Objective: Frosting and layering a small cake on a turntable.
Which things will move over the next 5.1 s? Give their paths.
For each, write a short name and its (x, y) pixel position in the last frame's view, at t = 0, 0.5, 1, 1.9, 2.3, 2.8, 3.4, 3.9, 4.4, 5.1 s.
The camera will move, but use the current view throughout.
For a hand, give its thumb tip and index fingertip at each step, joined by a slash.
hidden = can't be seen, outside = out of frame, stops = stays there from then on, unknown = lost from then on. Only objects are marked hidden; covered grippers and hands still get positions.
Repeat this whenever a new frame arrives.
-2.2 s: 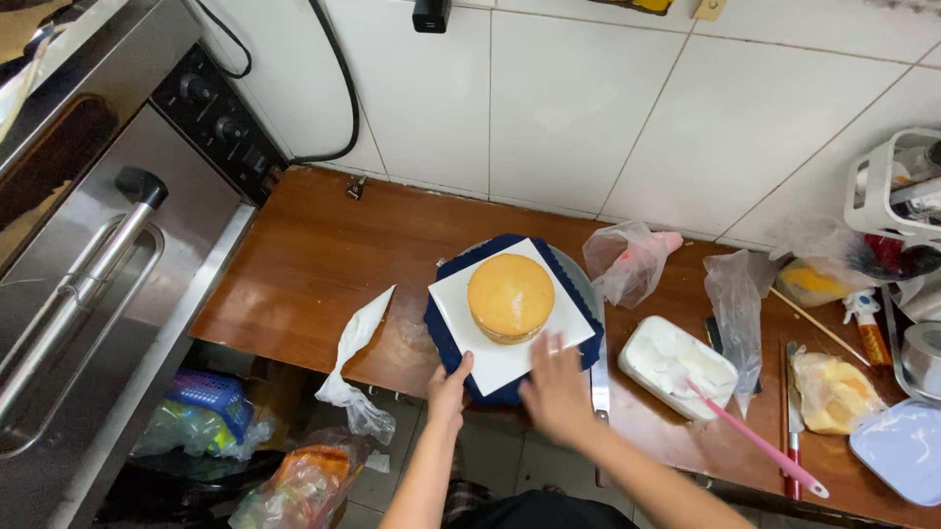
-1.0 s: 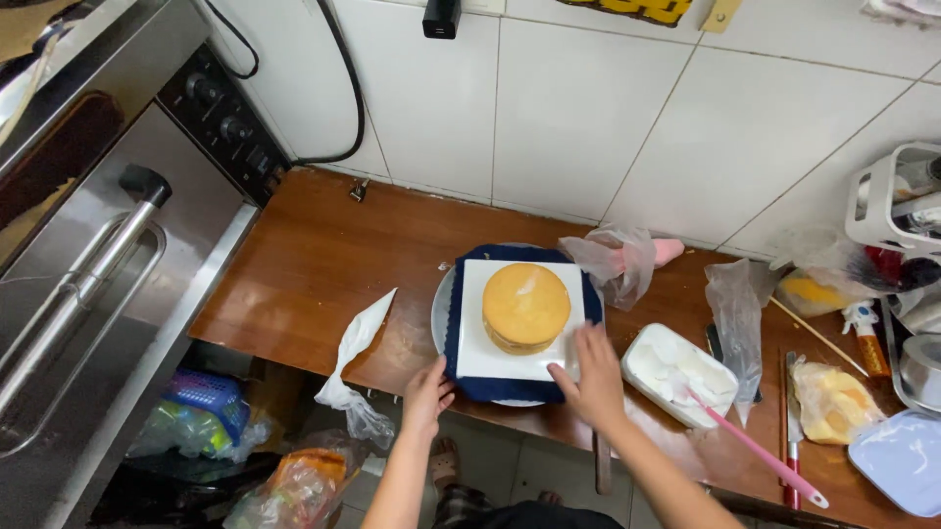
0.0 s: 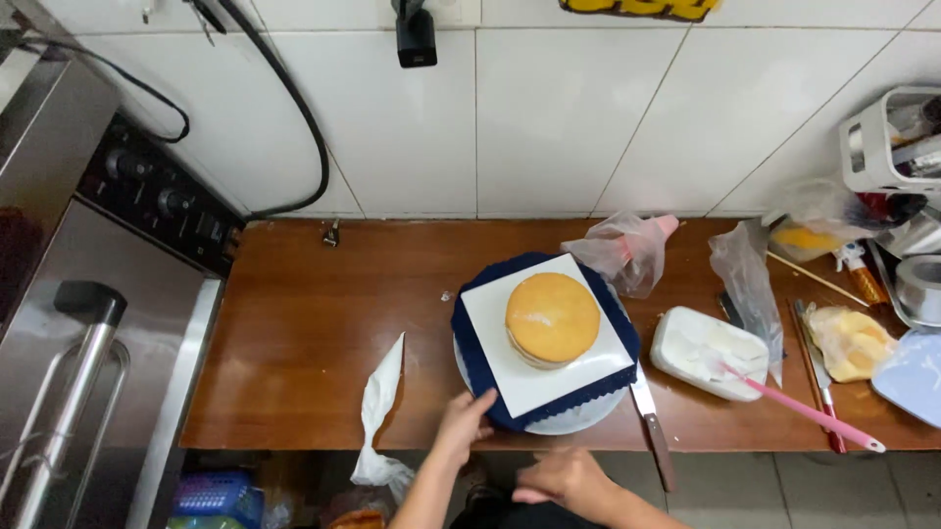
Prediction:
round sponge cake: (551, 319) (546, 318) (554, 317) (557, 329) (561, 335) (554, 340) (567, 336) (605, 341) stops
white square cake board: (547, 335) (533, 339) (536, 335) (546, 346) (550, 352) (541, 356) (549, 352) (572, 360) stops
dark blue cloth mat: (544, 341) (529, 346) (531, 342) (539, 350) (545, 352) (539, 355) (544, 351) (558, 360) stops
piping bag of pink frosting: (640, 241) (640, 241) (640, 241) (640, 241) (640, 241) (640, 241) (632, 246) (722, 235) (632, 271) (470, 267)
empty clear plastic bag: (619, 259) (619, 259) (619, 259) (619, 259) (619, 259) (619, 259) (613, 260) (754, 225) (674, 255) (629, 270)
left hand: (490, 394)/(496, 397) (473, 380)/(477, 382) (488, 393)/(487, 392) (480, 395)/(454, 386) (470, 416)/(483, 415) (524, 433)/(525, 442) (536, 434)/(538, 440) (596, 465)/(591, 465) (631, 295)/(623, 295) (439, 256)/(455, 240)
right hand: (515, 497)/(523, 487) (542, 460)/(575, 473) (545, 423)/(570, 352) (551, 426)/(579, 366) (560, 432)/(565, 414) (678, 282)/(697, 248) (633, 255)/(631, 243) (673, 257)/(672, 240) (646, 310)/(663, 286) (681, 309)/(683, 288)

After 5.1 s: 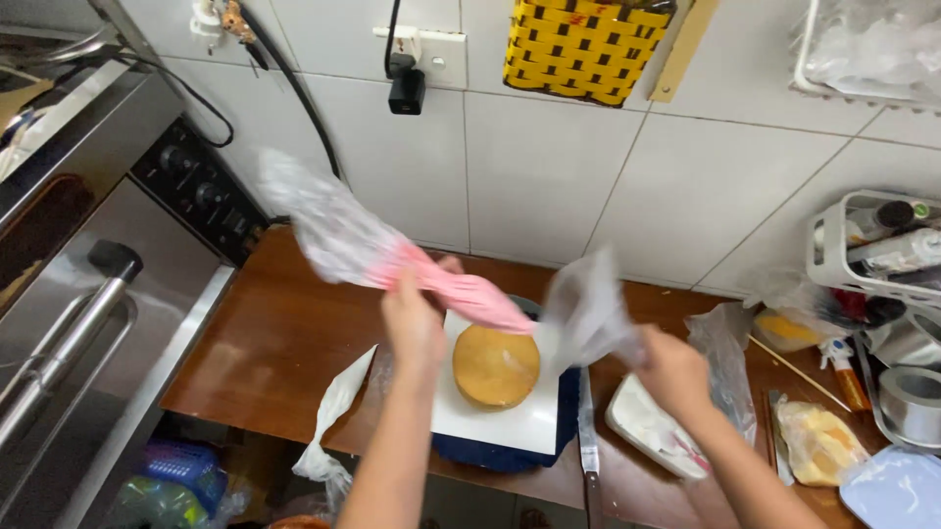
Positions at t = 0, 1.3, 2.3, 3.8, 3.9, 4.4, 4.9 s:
round sponge cake: (496, 366) (496, 366) (496, 366) (496, 366) (496, 366) (496, 366) (505, 350)
piping bag of pink frosting: (434, 279) (580, 343) (557, 355) (475, 347) (483, 351) (414, 378) (402, 391)
empty clear plastic bag: (591, 313) (592, 289) stops
left hand: (405, 263)/(424, 253) (544, 287)/(561, 307) (498, 298)/(517, 341) (423, 301)/(440, 325) (427, 303)/(446, 327) (360, 335)/(383, 364) (355, 349)/(375, 364)
right hand: (637, 359)/(641, 339) (660, 461)/(660, 455) (604, 445)/(612, 442) (569, 428)/(573, 416) (565, 421)/(569, 421) (570, 423)/(586, 395) (577, 443)/(567, 418)

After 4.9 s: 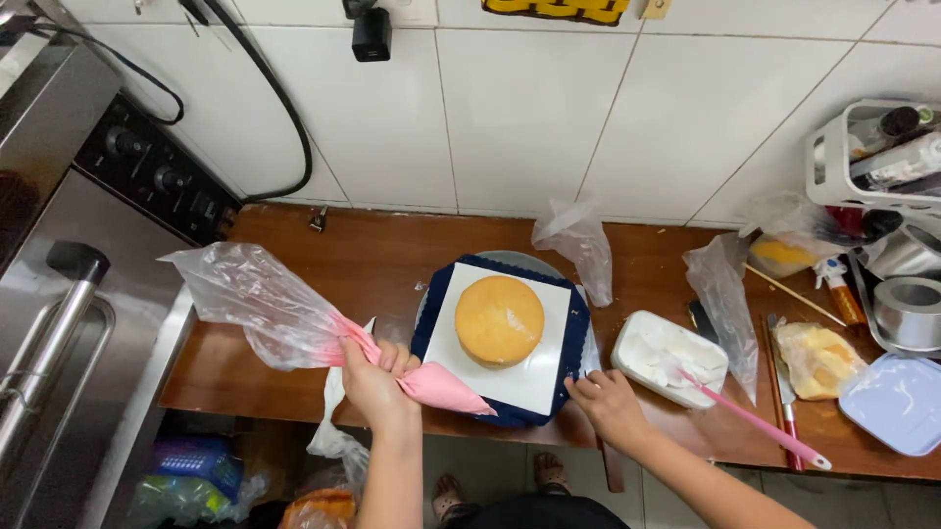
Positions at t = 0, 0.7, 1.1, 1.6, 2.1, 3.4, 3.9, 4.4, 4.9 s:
piping bag of pink frosting: (397, 373) (604, 383) (721, 438) (663, 423) (688, 483) (619, 427) (624, 409) (619, 401) (717, 389)
pink silicone spatula: (747, 416) (747, 416) (747, 416) (747, 416) (747, 416) (732, 352) (681, 369) (695, 343) (761, 410)
white tub of whipped cream: (669, 359) (669, 359) (669, 359) (669, 359) (669, 359) (669, 359) (656, 354) (665, 324) (693, 318)
left hand: (344, 336)/(366, 350) (608, 376)/(621, 380) (713, 494)/(690, 398) (612, 375)/(628, 374) (641, 477)/(659, 419) (660, 440)/(617, 414) (660, 405)/(640, 397) (637, 397)/(628, 391) (764, 396)/(724, 336)
right hand: (580, 399)/(568, 377) (678, 422)/(687, 383) (731, 436)/(693, 415) (765, 461)/(704, 434) (756, 472)/(712, 444) (771, 376)/(772, 353) (706, 372)/(708, 378) (722, 365)/(710, 372) (805, 488)/(793, 442)

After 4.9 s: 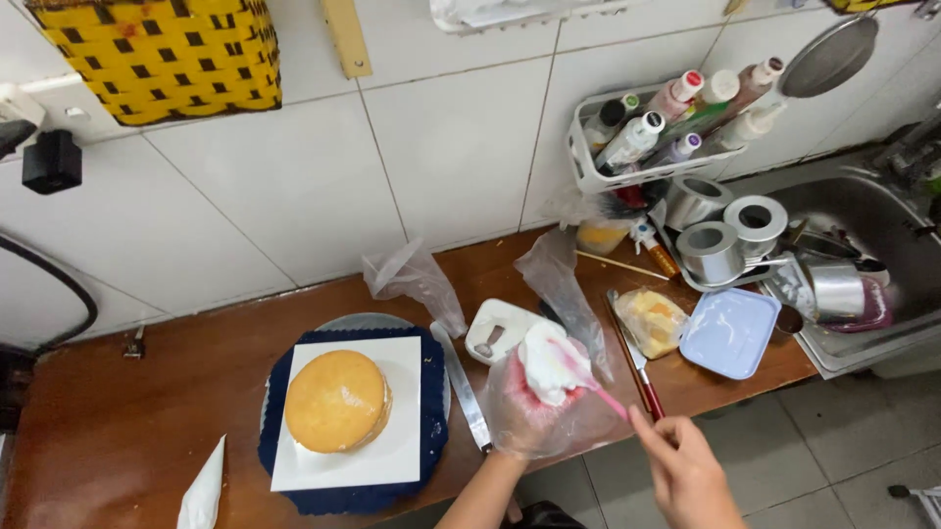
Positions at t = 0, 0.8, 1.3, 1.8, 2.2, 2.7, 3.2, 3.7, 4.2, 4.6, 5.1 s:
piping bag of pink frosting: (544, 394) (542, 401) (517, 407) (508, 410) (515, 412) (505, 403) (510, 403) (521, 386) (505, 413) (519, 412) (532, 402)
pink silicone spatula: (598, 391) (601, 420) (621, 448) (626, 439) (566, 327) (540, 349) (555, 351) (595, 394) (582, 317) (520, 300) (545, 313)
left hand: (582, 386)/(539, 341) (590, 402)/(518, 345) (551, 399)/(480, 361) (559, 401)/(467, 369) (529, 391)/(506, 381) (536, 384)/(498, 363) (538, 393)/(489, 359) (547, 375)/(493, 354) (492, 399)/(489, 388) (529, 403)/(512, 397) (536, 382)/(518, 376)
right hand: (648, 451)/(627, 413) (691, 475)/(633, 412) (705, 483)/(651, 435) (691, 450)/(652, 453) (613, 353)/(591, 329) (571, 358)/(555, 357) (586, 367)/(567, 359) (673, 420)/(619, 398) (648, 319)/(610, 312) (548, 303)/(552, 302) (561, 312)/(566, 311)

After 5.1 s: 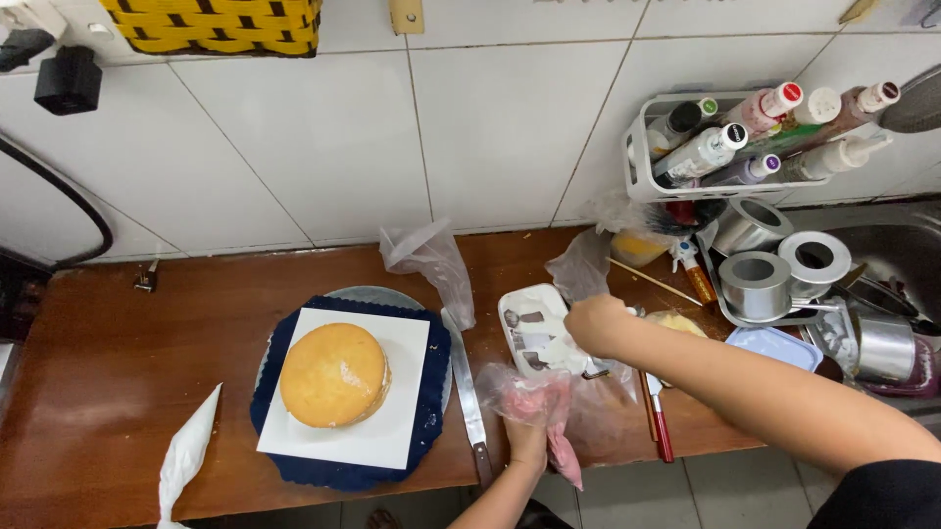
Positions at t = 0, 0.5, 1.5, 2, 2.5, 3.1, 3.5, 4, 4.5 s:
piping bag of pink frosting: (541, 416) (542, 415) (527, 380) (506, 381) (440, 379) (438, 397) (445, 434) (499, 411) (535, 425)
pink silicone spatula: (576, 332) (586, 374) (644, 416) (585, 361) (570, 399) (526, 509) (526, 509) (526, 509) hidden
white tub of whipped cream: (541, 332) (542, 333) (532, 306) stops
left hand: (550, 397)/(531, 386) (556, 397)/(524, 377) (530, 382)/(528, 323) (499, 407)/(469, 324) (458, 444)/(378, 331) (392, 475)/(346, 374) (382, 413)/(401, 417) (459, 369)/(480, 332) (534, 453)/(537, 426)
right hand: (589, 330)/(594, 329) (608, 378)/(600, 385) (746, 477)/(685, 428) (582, 369)/(582, 351) (531, 342)/(515, 349) (424, 457)/(435, 421) (466, 450)/(479, 409) (458, 465)/(473, 370) (463, 422)/(488, 360)

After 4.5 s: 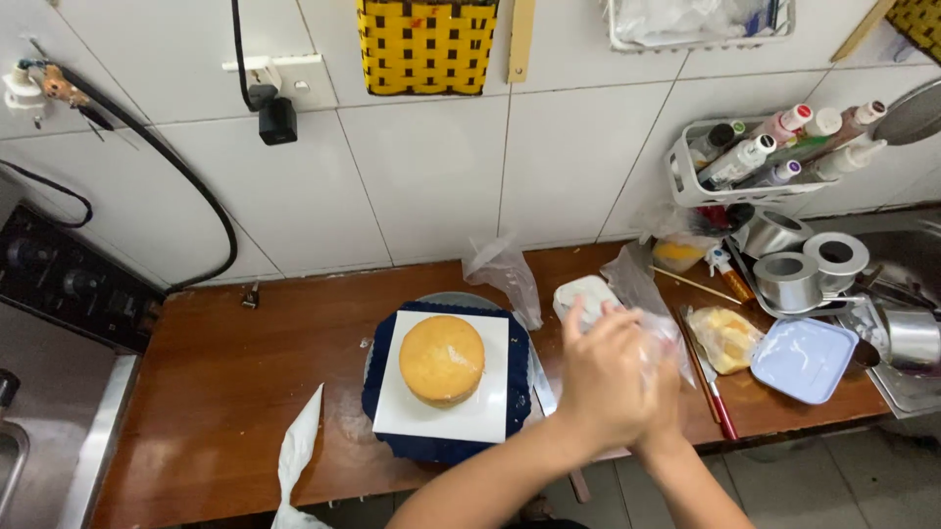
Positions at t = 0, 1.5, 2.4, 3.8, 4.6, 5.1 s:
piping bag of pink frosting: (647, 360) (589, 391) (592, 374) (571, 334) (568, 369) (571, 380)
left hand: (664, 360)/(660, 346) (641, 240)/(606, 278) (592, 292)/(587, 301) (779, 483)/(775, 454) (501, 343)/(508, 366) (445, 407)/(446, 387)
right hand: (574, 377)/(589, 326) (590, 338)/(577, 358) (611, 339)/(591, 335) (659, 305)/(642, 263) (623, 304)/(570, 325) (633, 327)/(604, 333)

